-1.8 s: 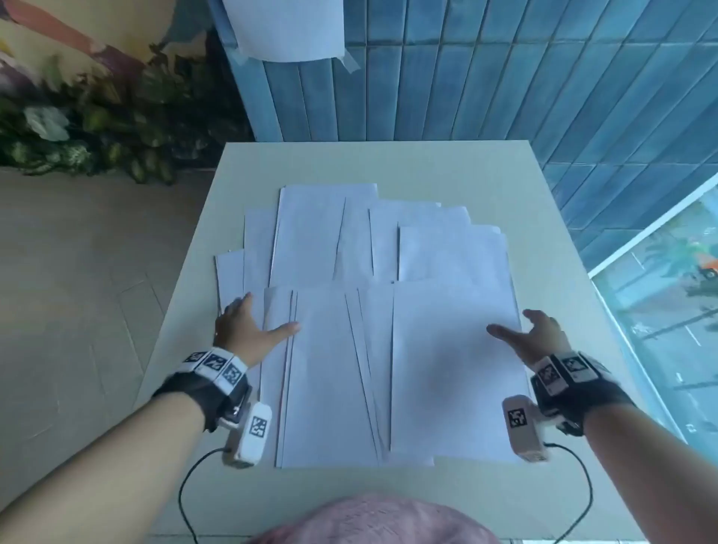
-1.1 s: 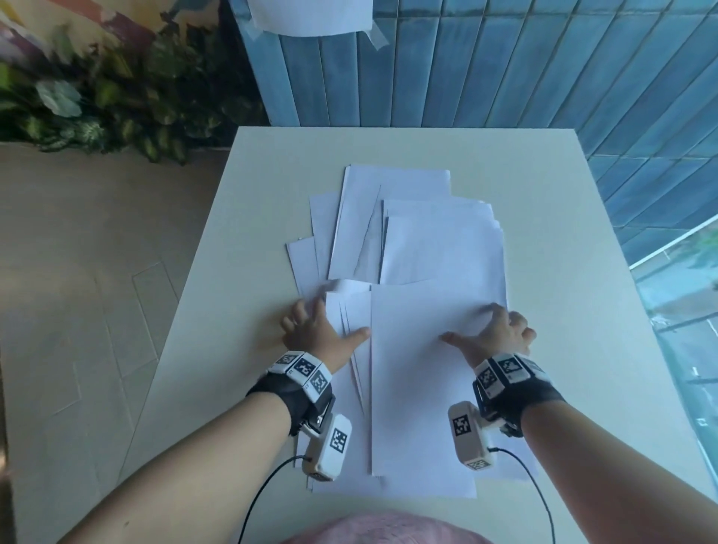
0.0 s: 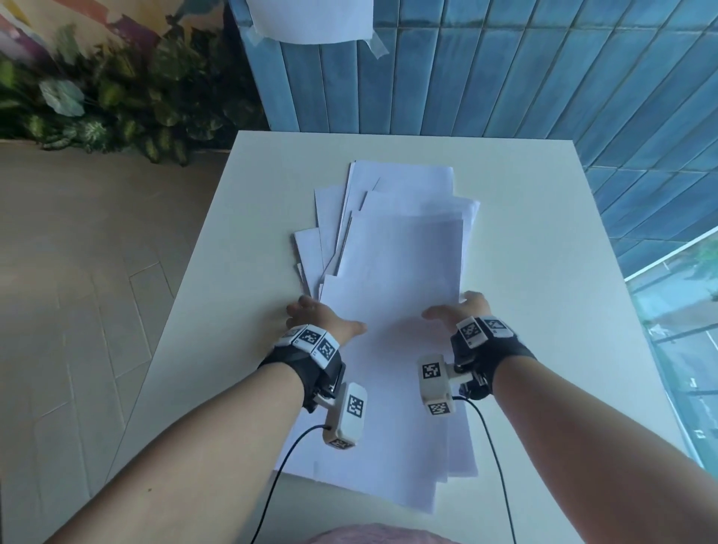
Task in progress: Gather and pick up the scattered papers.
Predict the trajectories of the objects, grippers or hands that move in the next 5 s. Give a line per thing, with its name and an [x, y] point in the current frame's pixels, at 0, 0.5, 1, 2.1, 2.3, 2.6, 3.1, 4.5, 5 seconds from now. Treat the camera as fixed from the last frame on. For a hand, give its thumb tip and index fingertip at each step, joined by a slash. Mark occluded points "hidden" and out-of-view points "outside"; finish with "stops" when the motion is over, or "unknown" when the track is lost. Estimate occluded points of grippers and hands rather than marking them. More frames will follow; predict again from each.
stack of white paper sheets: [388, 331] [390, 320] [373, 338] [373, 335] [374, 323] [364, 326] [350, 348] [363, 314] [378, 367]
left hand: [365, 327]/[307, 308] [366, 331]/[318, 300] [331, 325]/[314, 307] [314, 331]/[322, 308] [312, 332]/[323, 304] [321, 316]/[328, 294] [326, 321]/[321, 306] [326, 270]/[313, 265] [350, 328]/[313, 308]
right hand: [426, 314]/[453, 305] [433, 312]/[449, 283] [415, 347]/[424, 347] [458, 246]/[504, 214] [452, 214]/[498, 180] [436, 245]/[454, 221] [433, 269]/[451, 237] [416, 292]/[438, 273] [407, 335]/[429, 299]

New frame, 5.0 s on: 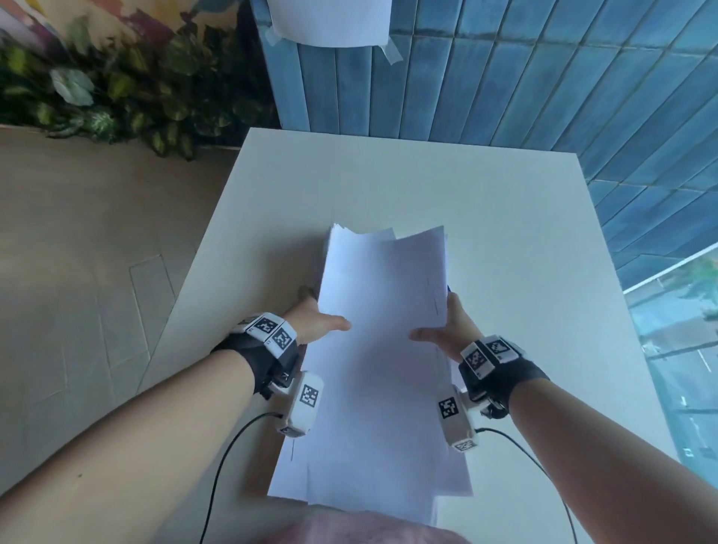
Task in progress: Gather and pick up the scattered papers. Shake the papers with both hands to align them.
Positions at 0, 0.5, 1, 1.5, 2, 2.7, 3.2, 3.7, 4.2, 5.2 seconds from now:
stack of white paper sheets: [379, 365] [386, 365] [416, 249] [421, 157] [425, 211] [416, 253] [411, 204] [415, 175] [419, 161] [381, 291]
left hand: [353, 325]/[317, 304] [366, 344]/[339, 327] [361, 261]/[354, 235] [351, 230]/[336, 212] [358, 263]/[345, 247] [356, 234]/[340, 220] [335, 177]/[315, 161] [344, 159]/[336, 152] [348, 190]/[337, 176] [336, 273]/[328, 284]
right hand: [410, 334]/[432, 300] [423, 346]/[426, 336] [469, 261]/[470, 244] [502, 224]/[516, 212] [465, 265]/[480, 255] [472, 246]/[488, 237] [475, 208]/[491, 184] [465, 217]/[470, 215] [471, 208]/[484, 208] [437, 283]/[456, 274]

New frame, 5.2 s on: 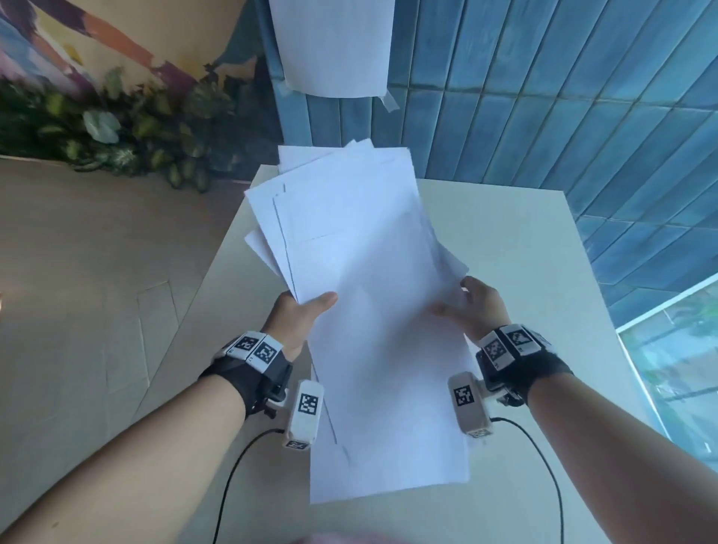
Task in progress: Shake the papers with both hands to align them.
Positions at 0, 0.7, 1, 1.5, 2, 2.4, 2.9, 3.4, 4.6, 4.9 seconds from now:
stack of white paper sheets: [376, 314] [371, 258] [379, 230] [369, 276] [379, 312] [393, 323] [402, 342] [393, 341] [419, 219] [436, 185]
left hand: [334, 297]/[326, 306] [341, 275]/[339, 261] [348, 246]/[349, 249] [360, 292]/[368, 301] [372, 341]/[381, 361] [375, 338]/[379, 352] [373, 311]/[328, 296] [361, 319]/[334, 320] [354, 245]/[354, 247] [355, 223]/[337, 195]
right hand: [429, 307]/[446, 299] [436, 274]/[456, 266] [377, 295]/[390, 309] [388, 326]/[380, 340] [403, 353]/[400, 361] [435, 356]/[438, 355] [451, 334]/[447, 324] [418, 314]/[427, 308] [455, 264]/[465, 254] [462, 243]/[470, 243]

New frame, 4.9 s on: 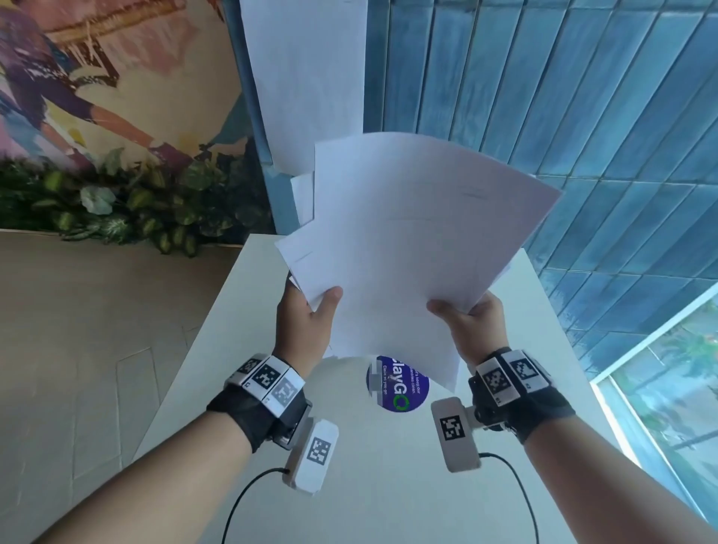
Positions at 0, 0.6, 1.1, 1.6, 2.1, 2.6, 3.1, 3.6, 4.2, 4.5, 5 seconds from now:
stack of white paper sheets: [404, 256] [389, 304] [388, 284] [387, 295] [382, 304] [382, 309] [371, 307] [357, 324] [365, 341] [367, 337] [384, 346]
left hand: [335, 290]/[319, 266] [343, 321]/[306, 286] [349, 304]/[311, 271] [348, 302]/[306, 264] [341, 335]/[315, 302] [351, 334]/[346, 330] [346, 340]/[335, 330] [345, 346]/[334, 328] [348, 361]/[342, 338] [345, 331]/[333, 344] [337, 329]/[327, 323]
right hand: [430, 304]/[438, 304] [425, 327]/[435, 317] [420, 317]/[430, 303] [424, 315]/[449, 287] [414, 336]/[425, 315] [416, 346]/[422, 333] [427, 287]/[459, 249] [346, 291]/[344, 222] [371, 328]/[347, 287] [389, 298]/[381, 285] [424, 319]/[426, 304]

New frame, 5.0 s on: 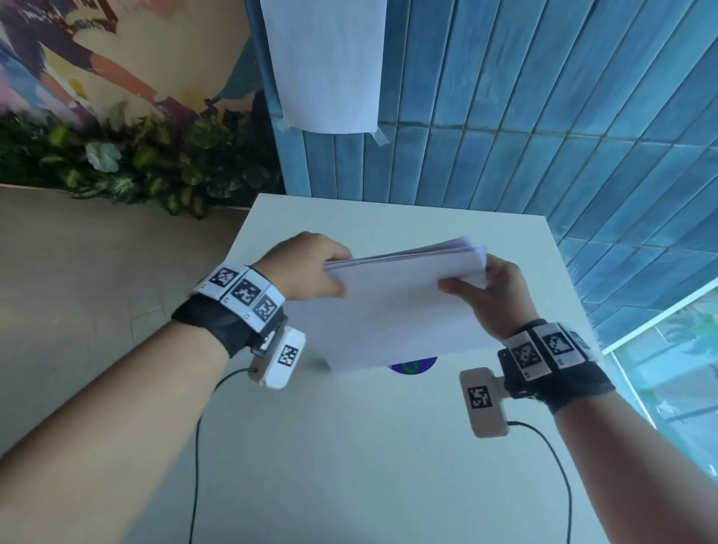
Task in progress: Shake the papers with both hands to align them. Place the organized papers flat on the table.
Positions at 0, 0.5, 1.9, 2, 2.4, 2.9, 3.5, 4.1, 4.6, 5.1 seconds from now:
stack of white paper sheets: [398, 308] [397, 303] [390, 321] [391, 320] [394, 322] [392, 313] [388, 307] [363, 338] [377, 293] [396, 274]
left hand: [350, 291]/[340, 284] [324, 264]/[316, 259] [337, 321]/[327, 302] [338, 320]/[331, 309] [341, 317]/[329, 299] [340, 319]/[332, 306] [331, 307]/[326, 296] [316, 317]/[316, 304] [339, 276]/[329, 263] [323, 244]/[318, 240]
right hand: [441, 282]/[444, 267] [458, 311]/[468, 303] [442, 329]/[454, 317] [442, 328]/[452, 319] [446, 321]/[474, 286] [440, 323]/[451, 315] [451, 317]/[456, 315] [457, 316]/[478, 316] [415, 272]/[416, 264] [442, 281]/[449, 273]

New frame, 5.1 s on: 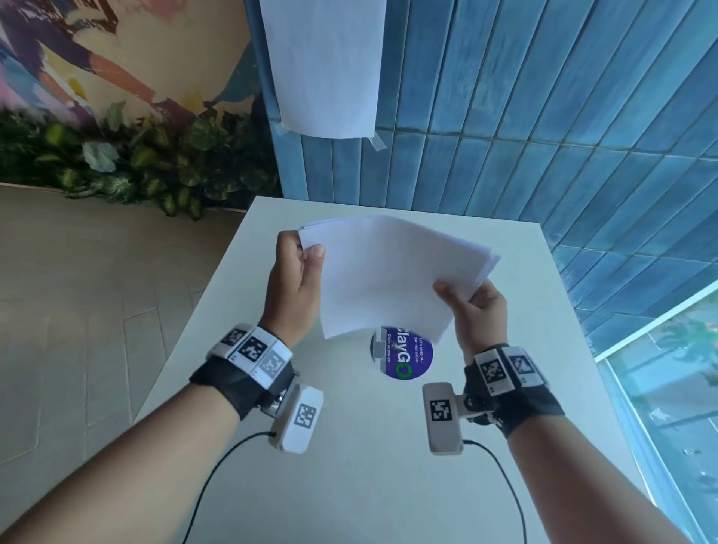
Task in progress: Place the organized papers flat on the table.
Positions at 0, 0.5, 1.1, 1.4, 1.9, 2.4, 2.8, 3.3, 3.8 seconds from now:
stack of white paper sheets: [390, 278] [392, 308] [390, 304] [386, 289] [389, 306] [390, 309] [388, 310] [389, 308] [383, 307]
left hand: [318, 247]/[313, 243] [343, 296]/[316, 258] [347, 303]/[322, 273] [336, 294]/[318, 271] [345, 306]/[325, 280] [341, 328]/[327, 306] [348, 292]/[313, 261] [359, 311]/[349, 296] [356, 321]/[350, 308]
right hand: [437, 285]/[444, 278] [428, 306]/[450, 282] [420, 310]/[438, 288] [421, 310]/[428, 300] [425, 317]/[438, 300] [424, 331]/[429, 323] [424, 335]/[430, 322] [416, 322]/[424, 312] [428, 279]/[466, 242]

